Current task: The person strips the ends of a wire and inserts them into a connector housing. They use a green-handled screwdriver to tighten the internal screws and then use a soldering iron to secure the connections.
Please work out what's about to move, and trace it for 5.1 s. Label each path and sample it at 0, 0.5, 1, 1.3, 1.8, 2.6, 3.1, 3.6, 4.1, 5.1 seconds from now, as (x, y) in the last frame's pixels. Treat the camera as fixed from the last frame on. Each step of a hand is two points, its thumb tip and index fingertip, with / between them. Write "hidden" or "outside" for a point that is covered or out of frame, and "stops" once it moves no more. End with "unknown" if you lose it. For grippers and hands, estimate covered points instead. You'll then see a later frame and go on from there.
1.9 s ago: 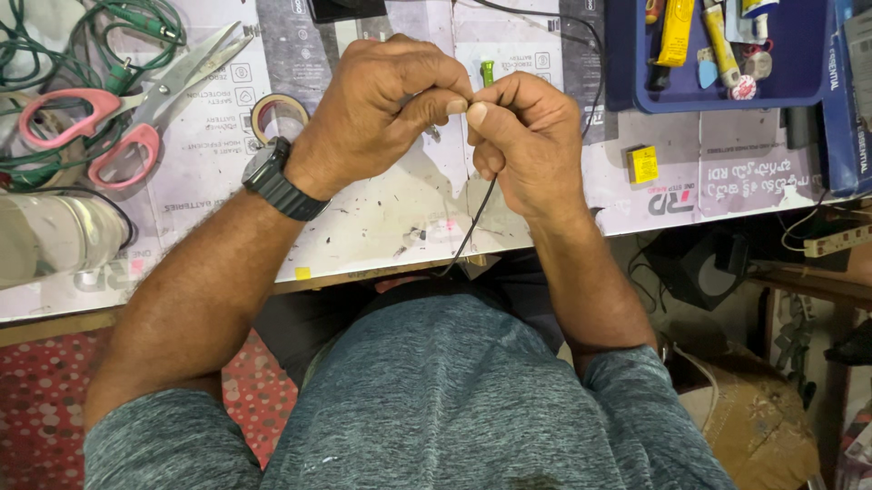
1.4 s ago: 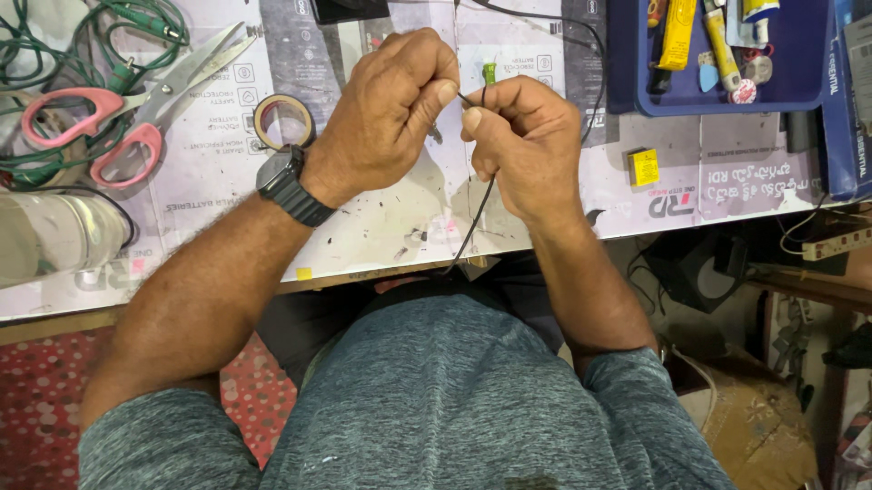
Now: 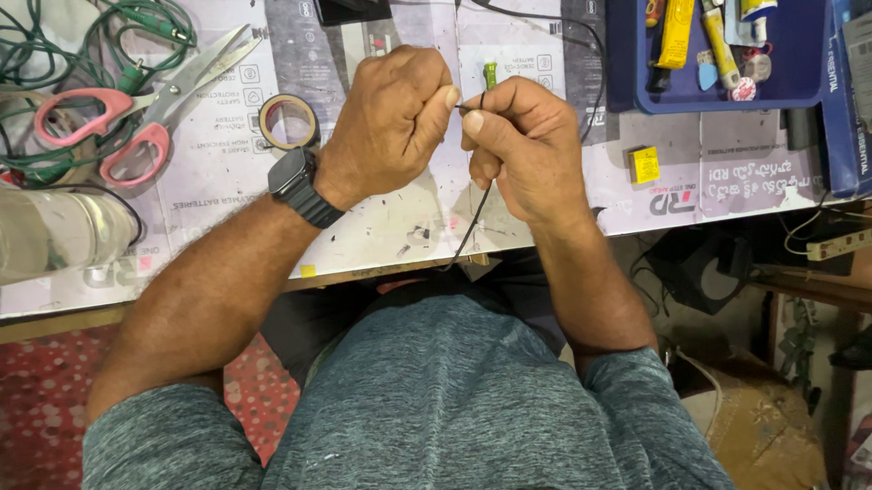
thin black wire: (480, 208) (479, 209) (490, 209) (497, 215) (503, 225) (521, 213) (518, 207) (521, 211) (520, 214) (511, 214)
small metal connector plug: (438, 131) (438, 131) (438, 131) (432, 135) (424, 140) (462, 97) (462, 85) (465, 82) (472, 84) (473, 85)
left hand: (457, 89)/(429, 104) (457, 84)/(422, 110) (434, 66)/(431, 101) (436, 101)/(437, 85) (420, 148)/(436, 125) (462, 108)/(464, 88) (453, 90)/(469, 73) (453, 86)/(465, 69) (462, 88)/(472, 69) (465, 97)/(474, 73)
right hand: (476, 114)/(475, 120) (478, 111)/(475, 118) (495, 112)/(491, 117) (510, 117)/(508, 121) (502, 142)/(499, 140) (517, 115)/(520, 111) (509, 110)/(516, 111) (513, 109)/(522, 111) (514, 105)/(518, 107) (505, 104)/(511, 104)

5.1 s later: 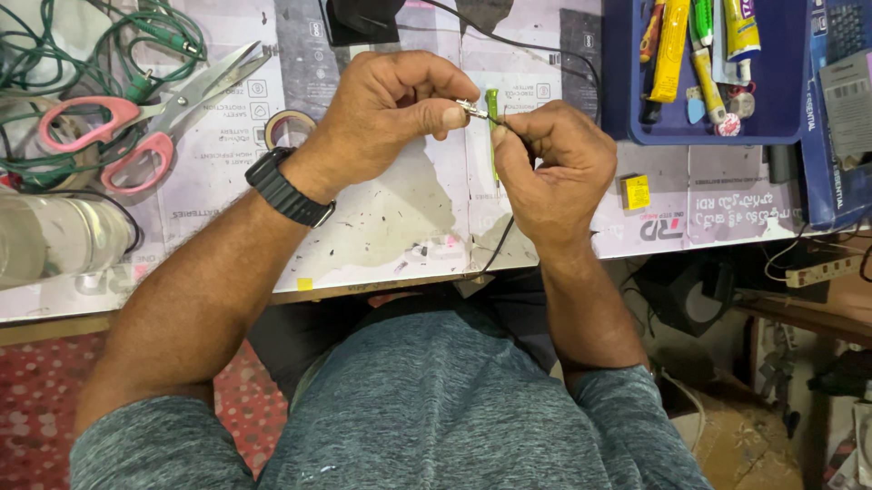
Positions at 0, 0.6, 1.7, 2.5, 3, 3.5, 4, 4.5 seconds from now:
thin black wire: (505, 234) (501, 228) (494, 214) (479, 209) (474, 208) (472, 208) (472, 209) (462, 209)
small metal connector plug: (470, 109) (469, 112) (464, 109) (466, 96) (464, 97) (462, 98) (458, 98) (450, 102)
left hand: (463, 121)/(472, 97) (463, 122)/(473, 99) (463, 124)/(473, 97) (463, 109)/(473, 77) (465, 112)/(475, 81) (469, 116)/(474, 83) (473, 118)/(475, 86) (465, 127)/(468, 93)
right hand: (501, 127)/(507, 128) (498, 128)/(504, 131) (491, 125)/(493, 123) (478, 125)/(478, 112) (472, 128)/(488, 107) (470, 129)/(490, 103) (468, 130)/(490, 105) (525, 145)/(540, 123)

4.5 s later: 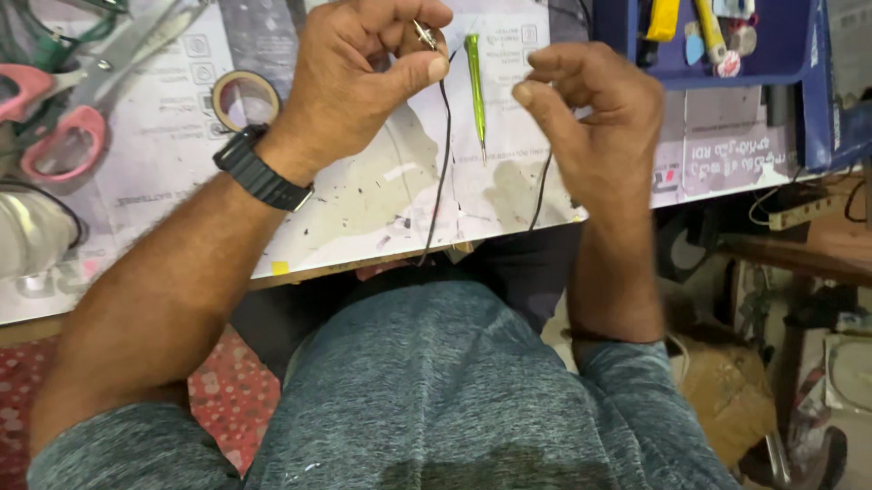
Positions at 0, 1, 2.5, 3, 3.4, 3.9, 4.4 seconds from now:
thin black wire: (444, 163) (439, 181) (441, 188) stops
small metal connector plug: (426, 35) (443, 75) (446, 78) (446, 80) stops
green-handled screwdriver: (477, 93) (562, 65) (542, 46) (532, 47) (518, 59) (517, 63) (507, 65)
left hand: (445, 66)/(447, 23) (453, 102)/(465, 60) (454, 101)/(467, 60) (454, 99)/(465, 60) (447, 98)/(459, 64) stops
right hand: (514, 86)/(530, 59) (537, 70)/(533, 45) (535, 48)/outside (521, 47)/outside (514, 50)/(556, 7) (506, 60)/(552, 13) (507, 64)/(538, 19)

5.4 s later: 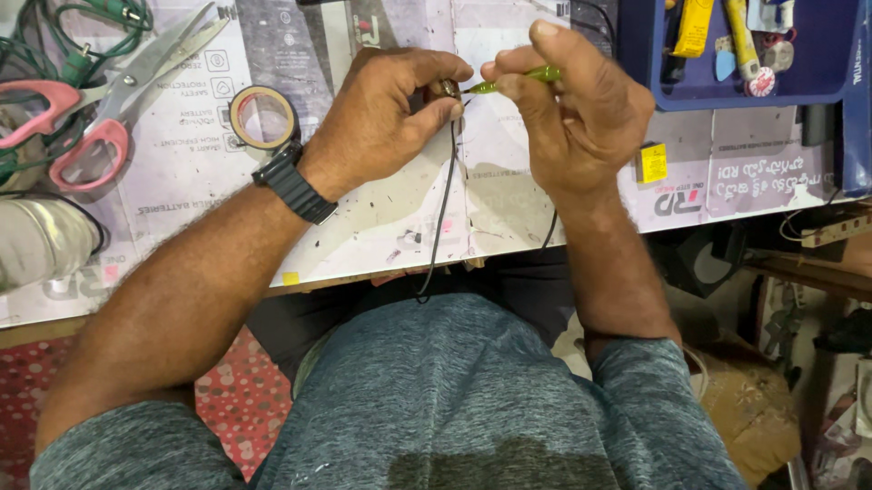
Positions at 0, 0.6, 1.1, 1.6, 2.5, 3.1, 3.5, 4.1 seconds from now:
small metal connector plug: (448, 90) (447, 80) (447, 80) (444, 72) (445, 77) stops
green-handled screwdriver: (512, 82) (508, 73) stops
left hand: (455, 103)/(469, 68) (453, 98)/(465, 65) (457, 95)/(466, 64) (455, 89)/(465, 60) (458, 91)/(462, 70) (455, 100)/(458, 83) stops
right hand: (515, 75)/(544, 31) (508, 62)/(537, 22) (514, 59)/(546, 4) (508, 60)/(537, 6) (506, 56)/(529, 13) (507, 58)/(536, 6) (507, 58)/(534, 14) (509, 58)/(538, 15)

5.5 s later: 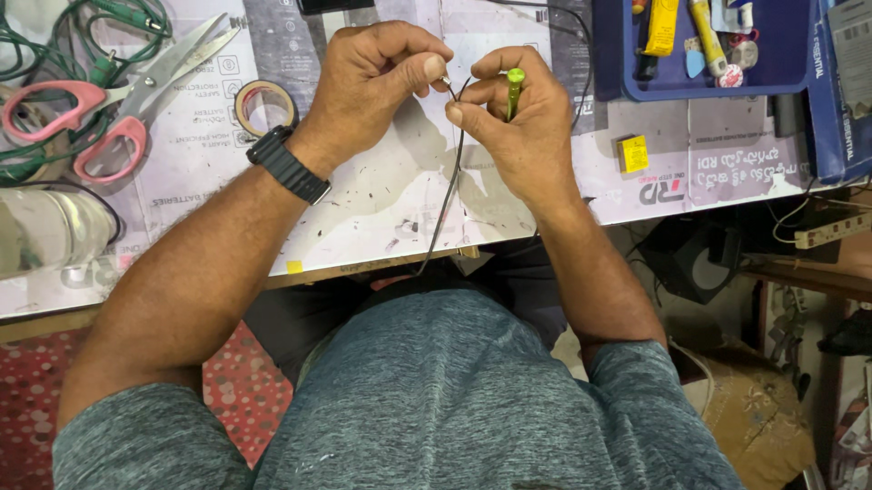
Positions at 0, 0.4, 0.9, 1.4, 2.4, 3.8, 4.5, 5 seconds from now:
thin black wire: (450, 189) (450, 186) (449, 181) (451, 181) (436, 186) (436, 176) (440, 178) (433, 183)
small metal connector plug: (444, 79) (443, 66) (441, 67) (438, 72) (442, 71) (432, 58) (433, 58) (436, 65)
green-handled screwdriver: (514, 93) (515, 88) (516, 95) (507, 102) (506, 97) (498, 131) (488, 80) (488, 80)
left hand: (439, 63)/(447, 57) (444, 73)/(449, 51) (445, 84)/(451, 55) (444, 93)/(451, 51) (446, 93)/(455, 78) (432, 63)/(442, 35) (431, 65)/(444, 33) (435, 73)/(450, 49)
right hand: (450, 104)/(473, 70) (453, 102)/(474, 67) (458, 106)/(474, 81) (456, 110)/(467, 97) (454, 106)/(473, 90) (469, 154)/(485, 124) (449, 125)/(458, 120) (444, 113)/(447, 113)

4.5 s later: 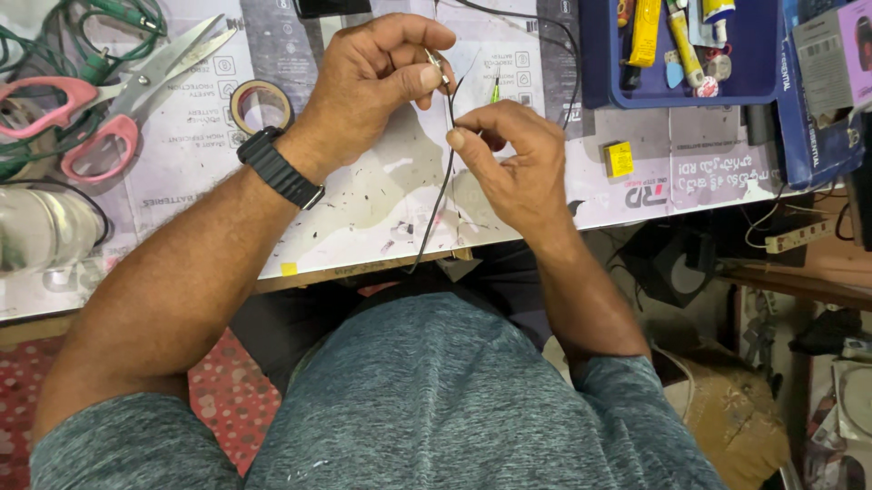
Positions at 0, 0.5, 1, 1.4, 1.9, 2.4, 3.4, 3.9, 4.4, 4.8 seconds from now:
small metal connector plug: (439, 67) (441, 74) (444, 74) stops
left hand: (437, 74)/(449, 43) (441, 82)/(454, 58) (444, 84)/(457, 61) (445, 87)/(458, 58) (446, 92)/(459, 62) (447, 93)/(459, 63) (448, 98)/(460, 67) (452, 97)/(462, 75) (449, 102)/(460, 75) (448, 93)/(458, 67)
right hand: (453, 133)/(462, 128) (448, 121)/(451, 121) (454, 120)/(455, 119) (455, 120)/(455, 119) (455, 120)/(457, 117) (454, 120)/(457, 120) (458, 118)/(461, 117) (468, 106)/(471, 110) (468, 105)/(469, 109) (488, 115)/(501, 118)

